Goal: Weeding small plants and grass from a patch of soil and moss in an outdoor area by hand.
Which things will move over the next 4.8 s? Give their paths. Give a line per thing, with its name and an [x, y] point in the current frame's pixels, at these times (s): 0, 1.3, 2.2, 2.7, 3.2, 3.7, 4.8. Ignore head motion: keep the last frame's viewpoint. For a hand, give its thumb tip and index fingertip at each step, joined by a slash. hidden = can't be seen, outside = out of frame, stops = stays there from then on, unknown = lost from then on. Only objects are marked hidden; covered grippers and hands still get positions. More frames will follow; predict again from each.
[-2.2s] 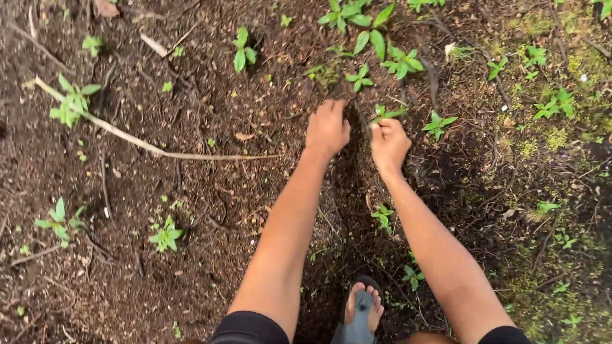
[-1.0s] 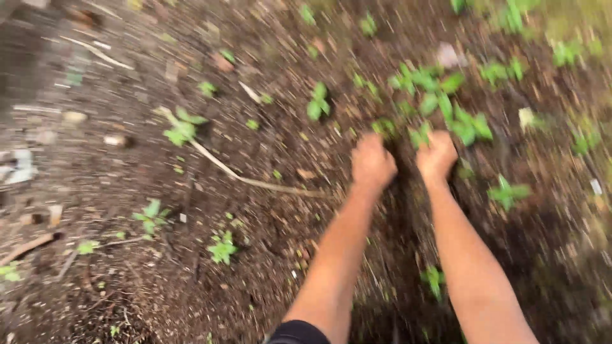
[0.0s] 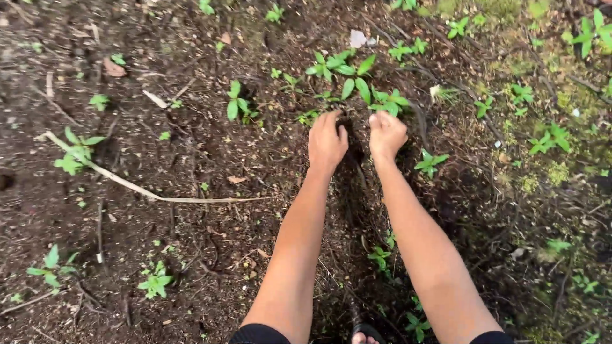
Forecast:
leafy rosette weed: [389, 101] [321, 99] [321, 99] hidden hidden hidden hidden
large long-leaved weed: [358, 78] [355, 78] [358, 84] [280, 140] stops
left hand: [342, 126]/[336, 111] [298, 122]/[277, 94] [273, 130]/[262, 112] [281, 125]/[270, 105] [266, 130]/[260, 111] [271, 128]/[266, 110] [255, 134]/[245, 116]
right hand: [373, 116]/[379, 109] [358, 91]/[355, 89] [363, 92]/[360, 93] [336, 89]/[330, 87] [339, 64]/[343, 70] [311, 124]/[308, 122] [262, 109]/[257, 98]

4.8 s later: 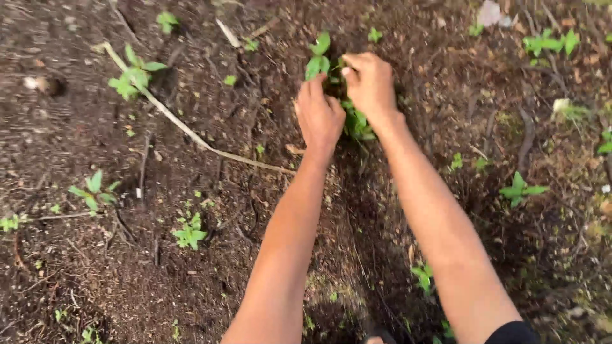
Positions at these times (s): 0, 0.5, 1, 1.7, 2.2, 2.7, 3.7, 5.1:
oval-leaved green weed: [318, 57] [308, 63] [359, 89] hidden hidden hidden hidden hidden
star-shaped green weed: [520, 190] [520, 190] [520, 190] [520, 190] [531, 176] [514, 179] [404, 163] [404, 163]
small leafy weed: [422, 276] [422, 276] [422, 276] [422, 276] [422, 276] [422, 276] [422, 276] [413, 263]
left hand: [329, 97]/[324, 73] [293, 98]/[287, 76] [347, 103]/[344, 83] [491, 188]/[498, 170] [455, 160]/[459, 155] [414, 115]/[420, 102] [432, 244]/[437, 235] [425, 256]/[435, 247]
right hand: [344, 69]/[343, 54] [323, 66]/[317, 59] [389, 131]/[397, 108] [502, 197]/[517, 193] [504, 184]/[506, 181] [510, 179]/[514, 172] [436, 268]/[442, 263] [425, 270]/[423, 265]

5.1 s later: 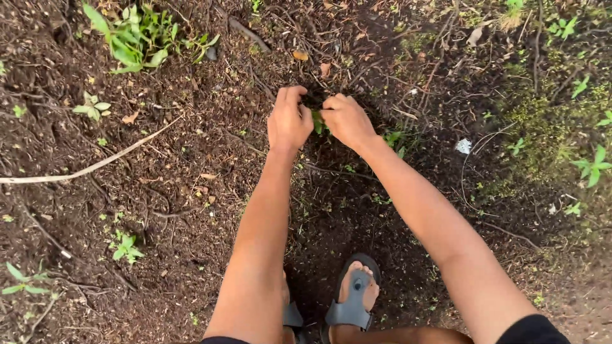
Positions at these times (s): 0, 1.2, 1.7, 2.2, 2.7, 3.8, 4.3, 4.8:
small leafy weed: [318, 121] [331, 126] [214, 64] [214, 64] [214, 64] [214, 64] hidden hidden
small green seedling: [392, 139] [392, 139] [392, 139] [392, 139] [378, 110] [206, 41] hidden hidden
pointed-leaf seedling: [390, 158] [390, 158] [390, 158] [390, 158] [390, 158] [380, 155] [192, 77] hidden
left hand: [302, 106]/[303, 91] [307, 106]/[306, 91] [320, 112]/[320, 98] [375, 144]/[385, 127] [351, 139]/[358, 123] [361, 142]/[365, 128] [284, 108]/[281, 90] outside
right hand: [327, 118]/[322, 115] [340, 125]/[330, 119] [360, 85]/[357, 80] [399, 150]/[401, 135] [382, 115]/[381, 116] [397, 160]/[388, 155] [240, 76]/[227, 66] outside

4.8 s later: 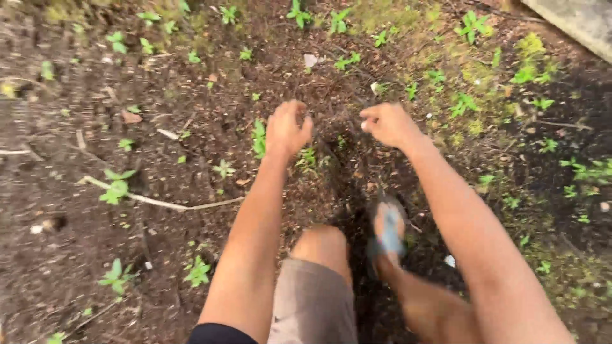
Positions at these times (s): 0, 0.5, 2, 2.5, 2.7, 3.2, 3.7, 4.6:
slender-leaved green weed: [299, 14] [299, 14] [299, 14] [286, 9] [285, 8] hidden hidden hidden
star-shaped green weed: [338, 20] [338, 20] [338, 20] [338, 20] [338, 20] [338, 20] [334, 17] [288, 41]
left hand: [306, 119]/[303, 109] [312, 72]/[308, 60] [285, 37]/[276, 25] [278, 41]/[270, 28] [276, 43]/[270, 32] [262, 46]/[259, 37] [308, 40]/[307, 31] [264, 66]/[261, 56]
right hand: [366, 123]/[362, 111] [363, 72]/[361, 67] [303, 20]/[302, 12] [291, 15]/[290, 12] [291, 15]/[291, 13] [293, 114]/[284, 116] [331, 29]/[335, 29] [295, 44]/[292, 42]

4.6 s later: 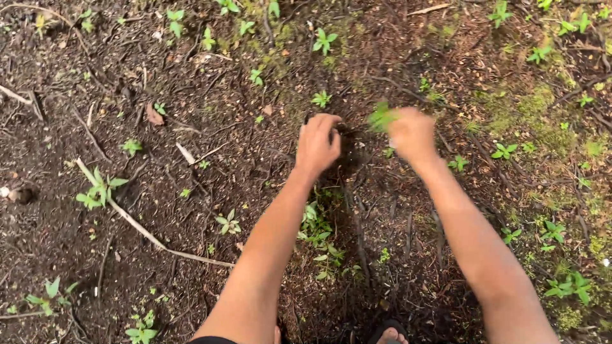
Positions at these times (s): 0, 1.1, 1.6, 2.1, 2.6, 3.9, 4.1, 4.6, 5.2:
tiny light green rosette: [321, 98] [322, 114] hidden hidden hidden hidden hidden hidden hidden
tiny green weed: [458, 163] [458, 163] [458, 163] [458, 163] [457, 147] hidden hidden hidden hidden
small bright green weed: [504, 151] [504, 151] [504, 151] [504, 151] [504, 151] [493, 128] [361, 170] hidden hidden
left hand: [336, 133]/[338, 120] [285, 124]/[287, 111] [333, 114]/[334, 103] [441, 163]/[448, 147] [428, 153]/[435, 140] [320, 133]/[319, 116] [284, 169]/[282, 149] unknown
right hand: [387, 122]/[386, 118] [331, 111]/[326, 110] [340, 174]/[336, 173] [461, 167]/[467, 151] [453, 152]/[452, 145] [488, 140]/[484, 140] [365, 191]/[357, 176] unknown

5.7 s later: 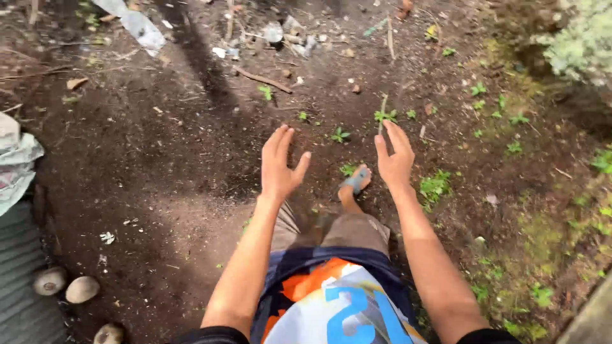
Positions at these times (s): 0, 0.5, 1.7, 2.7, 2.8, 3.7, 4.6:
left hand: [307, 154]/[289, 129] [195, 118]/[176, 93] [182, 107]/[171, 84] [234, 87]/[227, 74] [244, 90]/[238, 77] [249, 94]/[244, 82] [290, 116]/[292, 106]
right hand: [378, 137]/[385, 121] [253, 109]/[268, 88] [239, 111]/[256, 100] [259, 88]/[266, 79] [269, 94]/[276, 86] [279, 99]/[276, 95] [302, 127]/[305, 125]

